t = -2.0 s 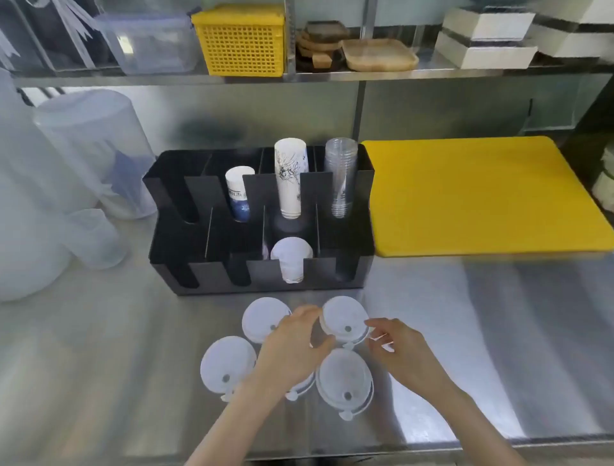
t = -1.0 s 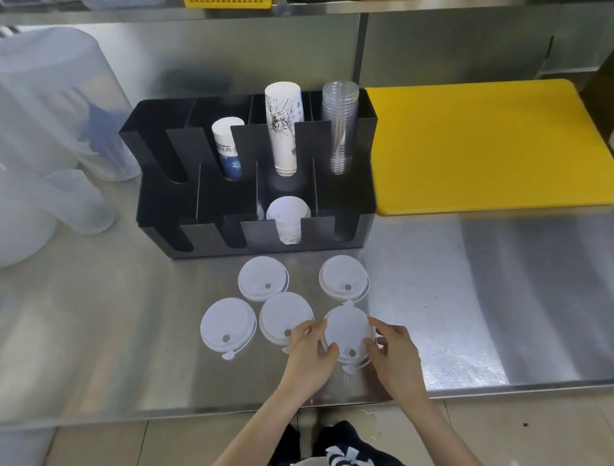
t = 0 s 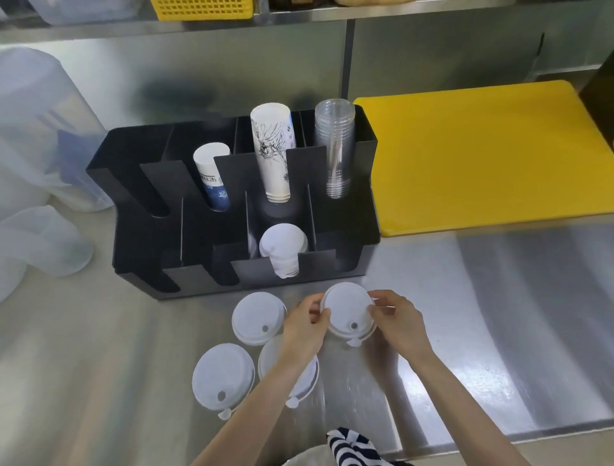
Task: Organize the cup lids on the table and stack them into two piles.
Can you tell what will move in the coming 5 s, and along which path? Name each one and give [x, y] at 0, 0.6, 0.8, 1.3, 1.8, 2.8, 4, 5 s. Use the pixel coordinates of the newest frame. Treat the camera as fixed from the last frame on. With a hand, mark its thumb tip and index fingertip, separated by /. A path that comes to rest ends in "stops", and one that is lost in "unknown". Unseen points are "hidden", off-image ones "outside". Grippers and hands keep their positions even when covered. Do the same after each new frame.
white plastic cup lid: [286, 367] [286, 367] [286, 367] [284, 369] [302, 345] [343, 316] [338, 318] hidden
white plastic cup lid: [259, 318] [259, 318] [259, 318] [259, 318] [259, 318] [259, 318] [264, 315] [339, 315]
left hand: [327, 307]/[326, 295] [329, 313]/[323, 301] [320, 319]/[308, 295] [300, 378]/[281, 330] [316, 357]/[293, 303] [322, 312]/[321, 298] [269, 324]/[244, 287] [340, 336]/[317, 293]
right hand: [374, 305]/[368, 292] [369, 309]/[364, 296] [358, 310]/[356, 291] [304, 362]/[297, 338] [327, 332]/[325, 313] [362, 309]/[360, 297] [277, 310]/[277, 293] [357, 304]/[357, 294]

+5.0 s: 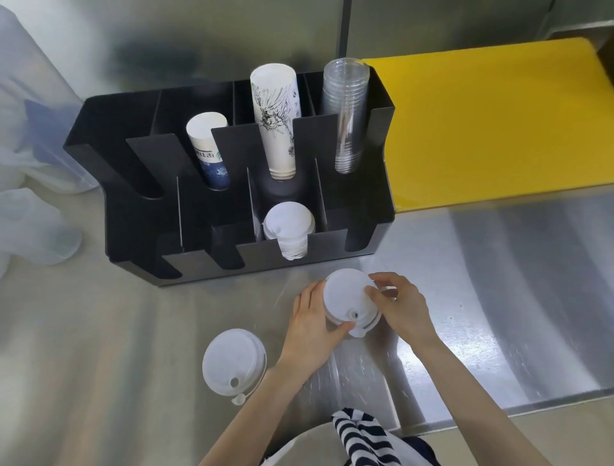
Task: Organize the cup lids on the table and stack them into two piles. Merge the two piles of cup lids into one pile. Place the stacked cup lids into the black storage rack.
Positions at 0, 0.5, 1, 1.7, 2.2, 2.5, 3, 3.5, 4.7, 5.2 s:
white plastic cup lid: [350, 296] [350, 299] [338, 300] [348, 296] [348, 296] [348, 296] [348, 296] hidden hidden hidden
white plastic cup lid: [234, 362] [234, 362] [234, 362] [234, 360] [277, 349] [280, 342] [324, 314] [349, 299] [298, 300] [284, 299]
white plastic cup lid stack: [352, 308] [352, 308] [352, 308] [352, 308] [352, 308] [352, 308] [352, 308] [352, 308] [295, 311] [280, 309]
left hand: [353, 318]/[327, 274] [355, 320]/[329, 278] [318, 326]/[286, 278] [246, 377]/[212, 334] [244, 348]/[232, 327] [259, 355]/[272, 351] [297, 320]/[303, 314] [325, 298]/[323, 289] [270, 311]/[271, 305] [256, 313]/[255, 293]
right hand: [370, 285]/[369, 274] [367, 289]/[365, 281] [333, 300]/[330, 276] [251, 369]/[249, 341] [301, 340]/[290, 328] [310, 339]/[299, 326] [356, 310]/[349, 295] [370, 297]/[373, 283] [299, 334]/[297, 347] [293, 335]/[293, 354]

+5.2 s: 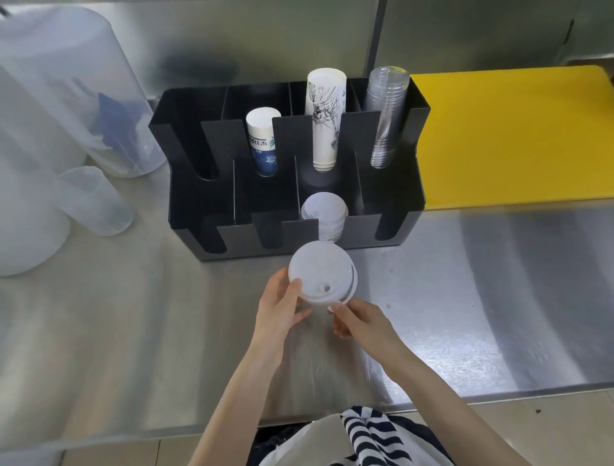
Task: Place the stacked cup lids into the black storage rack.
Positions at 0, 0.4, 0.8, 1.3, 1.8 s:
white plastic cup lid: [322, 272] [324, 218] [321, 183] [331, 188] [331, 203]
white plastic cup lid stack: [322, 276] [325, 221] [322, 185] [332, 191] [332, 207]
left hand: [299, 280]/[297, 265] [310, 224]/[298, 198] [310, 184]/[297, 158] [312, 184]/[309, 159] [317, 203]/[311, 177]
right hand: [332, 302]/[329, 321] [331, 248]/[325, 264] [323, 210]/[315, 221] [328, 217]/[321, 225] [326, 231]/[318, 240]

